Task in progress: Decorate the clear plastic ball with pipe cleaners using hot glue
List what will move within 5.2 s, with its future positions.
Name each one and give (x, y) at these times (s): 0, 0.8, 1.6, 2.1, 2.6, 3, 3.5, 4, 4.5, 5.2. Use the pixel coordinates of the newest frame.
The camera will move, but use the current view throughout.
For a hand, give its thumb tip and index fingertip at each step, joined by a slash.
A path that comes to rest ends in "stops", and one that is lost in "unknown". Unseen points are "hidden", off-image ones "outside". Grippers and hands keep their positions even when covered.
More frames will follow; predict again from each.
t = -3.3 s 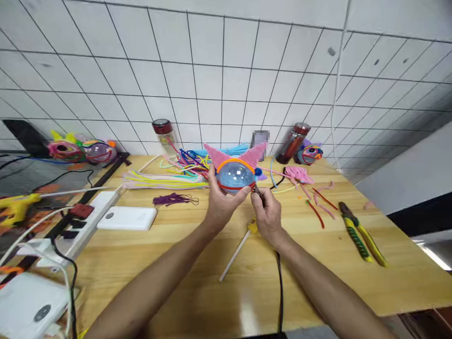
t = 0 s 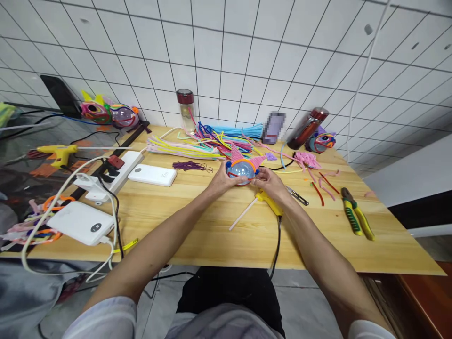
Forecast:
clear plastic ball with pink pipe-cleaner ears: (242, 169) (266, 193) (257, 193) (248, 178) (249, 185) stops
left hand: (246, 177)/(234, 163) (265, 196)/(260, 181) (253, 195)/(256, 181) (244, 182)/(246, 167) (246, 188)/(247, 174) (244, 194)/(247, 176) (247, 198)/(248, 174) (247, 199)/(245, 176) (252, 200)/(249, 179) (249, 185)/(243, 176)
right hand: (249, 180)/(253, 170) (277, 204)/(277, 189) (265, 201)/(267, 200) (256, 191)/(256, 176) (257, 194)/(255, 181) (258, 193)/(253, 182) (253, 196)/(253, 178) stops

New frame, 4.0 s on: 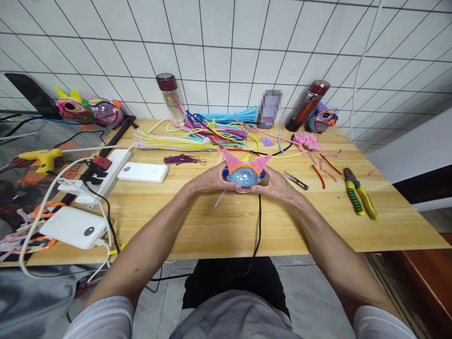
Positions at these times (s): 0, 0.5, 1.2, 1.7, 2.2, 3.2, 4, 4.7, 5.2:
clear plastic ball with pink pipe-cleaner ears: (244, 175) (244, 176) (245, 177) (245, 179) (245, 179) (248, 176) (219, 143) (229, 156) (229, 154)
yellow hot glue gun: (247, 159) (247, 159) (247, 159) (247, 159) (247, 159) hidden (254, 172) (284, 197) (294, 201)
left hand: (243, 189)/(240, 165) (247, 190)/(245, 168) (243, 175)/(238, 166) (218, 154)/(220, 161) (221, 163)/(222, 168) (246, 192)/(245, 164) (221, 151)/(219, 140) (232, 163)/(225, 149) (232, 162)/(223, 149)
right hand: (248, 187)/(248, 167) (247, 187)/(248, 169) (248, 186)/(249, 170) (274, 161)/(270, 162) (277, 162)/(274, 163) (264, 170)/(260, 169) (263, 180)/(260, 170) (296, 206)/(291, 196) (345, 192)/(360, 191)

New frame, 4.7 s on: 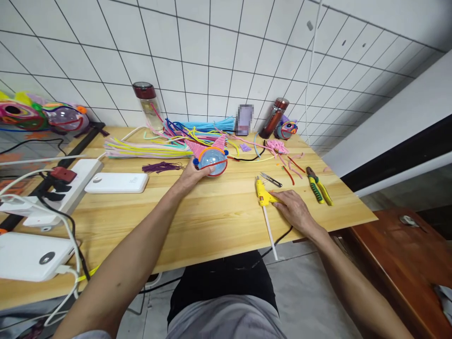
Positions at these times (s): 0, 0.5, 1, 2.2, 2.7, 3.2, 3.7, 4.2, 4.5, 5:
clear plastic ball with pink pipe-cleaner ears: (212, 161) (212, 159) (204, 148) (224, 162) (224, 168) (228, 177) (229, 179) stops
green and yellow pliers: (316, 186) (315, 182) (313, 180) (222, 190) (221, 187) (217, 196) stops
left hand: (216, 167)/(208, 155) (215, 166)/(205, 155) (208, 156)/(196, 149) (228, 170)/(218, 158) (228, 177)/(218, 163) (227, 194)/(224, 169) (224, 199)/(226, 170) (224, 196)/(222, 172) (219, 197)/(217, 175) (219, 197)/(218, 182)
right hand: (274, 202)/(269, 193) (309, 187)/(319, 185) (303, 186)/(306, 184) (236, 192)/(237, 185) (237, 188)/(238, 179) (236, 191)/(241, 184) (240, 189)/(241, 183) (246, 186)/(245, 172) (275, 192)/(274, 181) (276, 196)/(270, 189)

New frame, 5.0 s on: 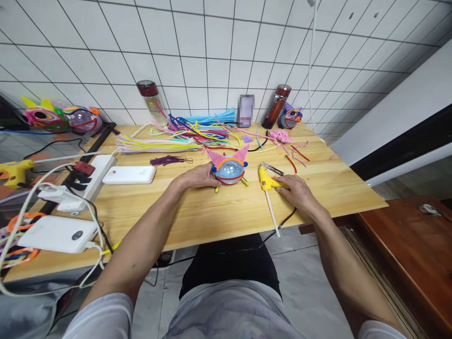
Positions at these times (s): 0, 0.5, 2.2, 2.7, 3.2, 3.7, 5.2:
small black thread snips: (273, 169) (277, 163) (281, 164) stops
right hand: (278, 185)/(273, 178) (281, 167)/(279, 167) unknown

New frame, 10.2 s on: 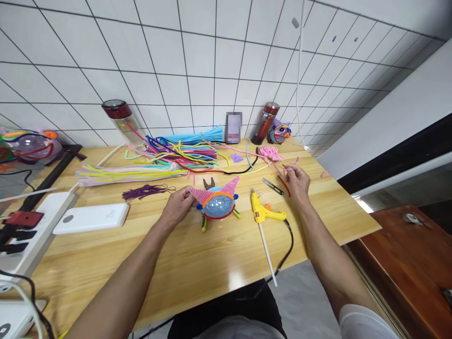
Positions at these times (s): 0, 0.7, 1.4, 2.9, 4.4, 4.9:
right hand: (288, 168)/(283, 168) (288, 168)/(284, 168) (290, 168)/(286, 169) (292, 168)/(291, 168) (303, 166)/(300, 170) (296, 167)/(294, 170)

